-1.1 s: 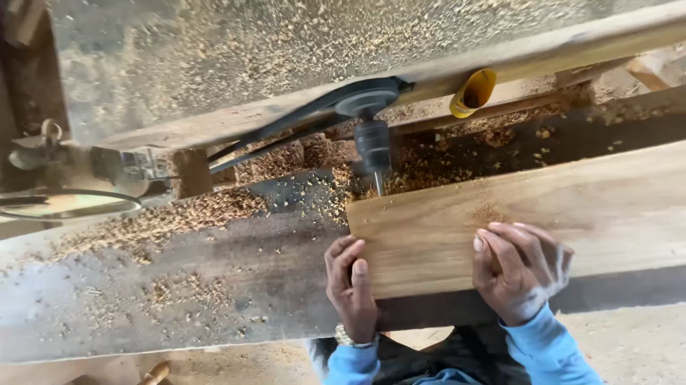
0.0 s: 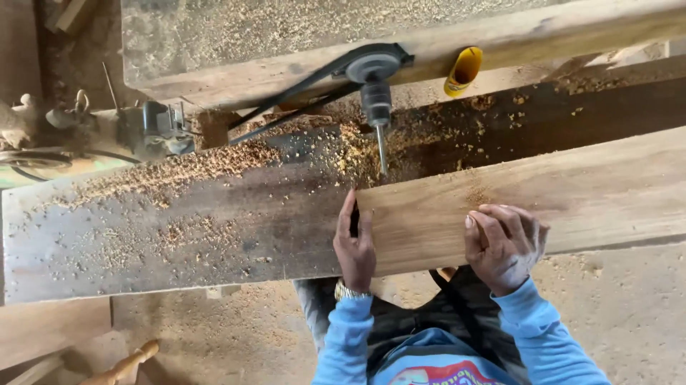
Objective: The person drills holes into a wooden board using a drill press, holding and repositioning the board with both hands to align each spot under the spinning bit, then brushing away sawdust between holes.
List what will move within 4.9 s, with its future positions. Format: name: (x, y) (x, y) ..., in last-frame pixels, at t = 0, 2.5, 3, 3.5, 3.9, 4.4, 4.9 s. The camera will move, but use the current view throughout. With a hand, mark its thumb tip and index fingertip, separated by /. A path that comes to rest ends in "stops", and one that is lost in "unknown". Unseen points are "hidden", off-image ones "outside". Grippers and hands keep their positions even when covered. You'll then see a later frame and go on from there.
long light wooden board: (514, 205) (470, 212) (470, 208) (464, 188) (461, 188) (465, 185) (465, 180)
right hand: (472, 216)/(474, 215) (478, 230)/(483, 229) (477, 220)/(481, 223) (475, 217)/(479, 217) (475, 211)/(476, 213) (476, 212)/(476, 213) (477, 209)/(476, 207)

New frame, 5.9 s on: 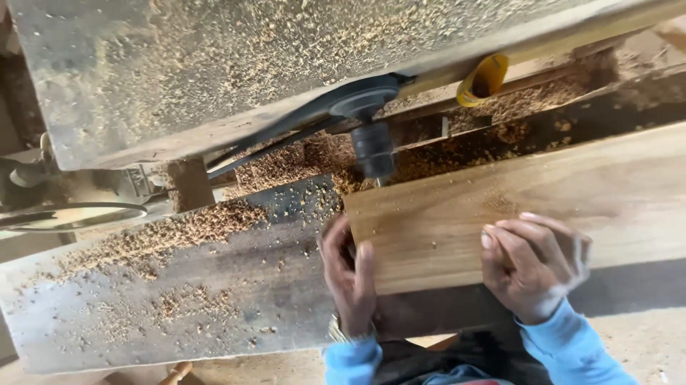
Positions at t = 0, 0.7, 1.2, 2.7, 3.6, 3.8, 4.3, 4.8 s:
long light wooden board: (520, 217) (567, 213) (606, 224) (562, 221) (520, 217) (523, 214) (556, 220) (613, 236)
left hand: (367, 244)/(349, 218) (361, 206)/(344, 175) (361, 202)/(345, 178) (327, 258)/(331, 231) (314, 275)/(332, 239) (316, 272)/(333, 238) (330, 249)/(339, 228) (356, 203)/(342, 178)
right hand: (489, 229)/(493, 231) (488, 227)/(494, 228) (494, 243)/(495, 240) (486, 226)/(489, 229) (490, 224)/(487, 230) (489, 222)/(488, 228) (493, 229)/(493, 233) (501, 252)/(506, 253)

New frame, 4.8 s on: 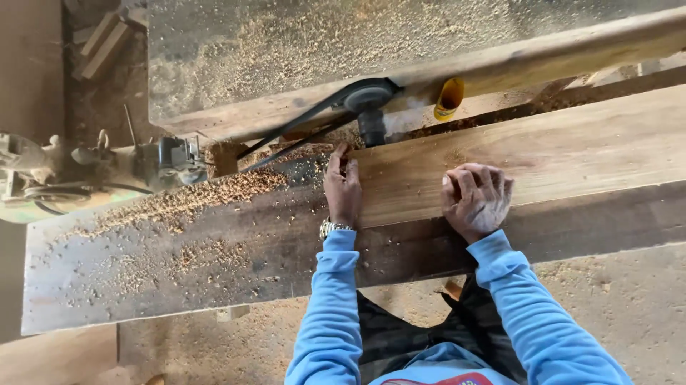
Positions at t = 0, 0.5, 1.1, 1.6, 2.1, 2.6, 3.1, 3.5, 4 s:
long light wooden board: (512, 160) (517, 159) (519, 154) (519, 159) (495, 165) (463, 175) (433, 185) (457, 192) (450, 185)
left hand: (352, 160)/(343, 143) (352, 161)/(349, 145) (356, 159)/(344, 141) (357, 163)/(342, 144) (355, 175)/(341, 158) (351, 205)/(336, 189) (408, 257)/(409, 228) (270, 244)/(260, 237) (273, 276)/(271, 273)
right hand: (448, 176)/(451, 174) (448, 177)/(449, 172) (445, 178)/(445, 173) (442, 184)/(443, 176) (439, 189)/(438, 184) (433, 207)/(430, 202) (437, 215)/(439, 203) (450, 216)/(457, 208) (439, 213)/(455, 207)

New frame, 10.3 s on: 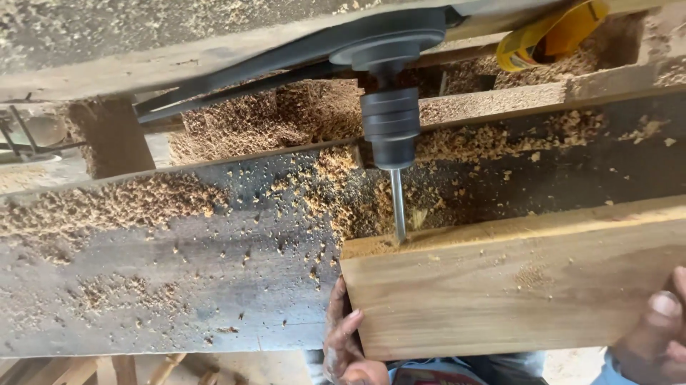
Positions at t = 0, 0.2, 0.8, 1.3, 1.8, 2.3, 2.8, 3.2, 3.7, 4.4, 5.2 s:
long light wooden board: (520, 287) (518, 285) (522, 283) (526, 284) (529, 278) (534, 276) (538, 276) (539, 273) (539, 270) (540, 264) (552, 264)
left hand: (355, 338)/(354, 304) (341, 376)/(355, 310) (337, 364)/(346, 299) (336, 358)/(344, 294) (338, 347)/(345, 287) (339, 345)/(347, 286) (339, 342)/(349, 283) (339, 340)/(350, 279) (336, 331)/(349, 276) (334, 327)/(349, 272) (336, 322)/(348, 266)
right hand: (660, 304)/(670, 281) (652, 302)/(666, 282) (657, 289)/(667, 272) (662, 285)/(672, 269) (664, 279)/(669, 264) (673, 278)/(681, 257) (677, 277)/(685, 257) (682, 276)/outside outside outside outside

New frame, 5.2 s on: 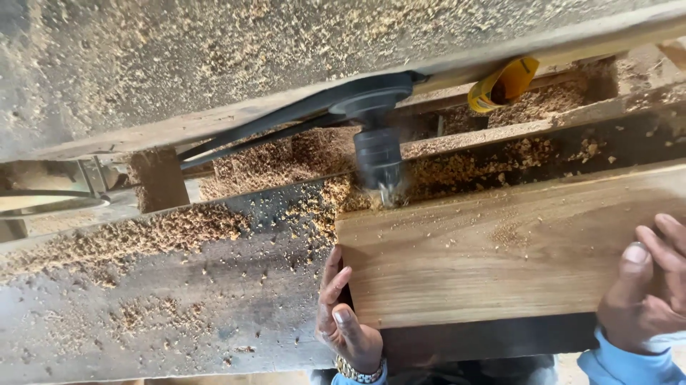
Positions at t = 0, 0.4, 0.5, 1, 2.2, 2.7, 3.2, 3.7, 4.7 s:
long light wooden board: (512, 251) (520, 252) (524, 244) (555, 255) (534, 274) (524, 262) (522, 258) (500, 255) (492, 251)
left hand: (338, 309)/(349, 269) (335, 295)/(345, 262) (334, 288)/(342, 257) (362, 254)/(344, 227) (352, 310)/(336, 290) (337, 339)/(338, 298) (329, 334)/(336, 295) (320, 341)/(330, 300) (323, 333)/(332, 293)
right hand: (638, 250)/(637, 238) (641, 244)/(634, 237) (639, 249)/(631, 233) (565, 272)/(562, 263) (497, 282)/(501, 282) (499, 269)/(499, 270) (499, 267)/(500, 266) stops

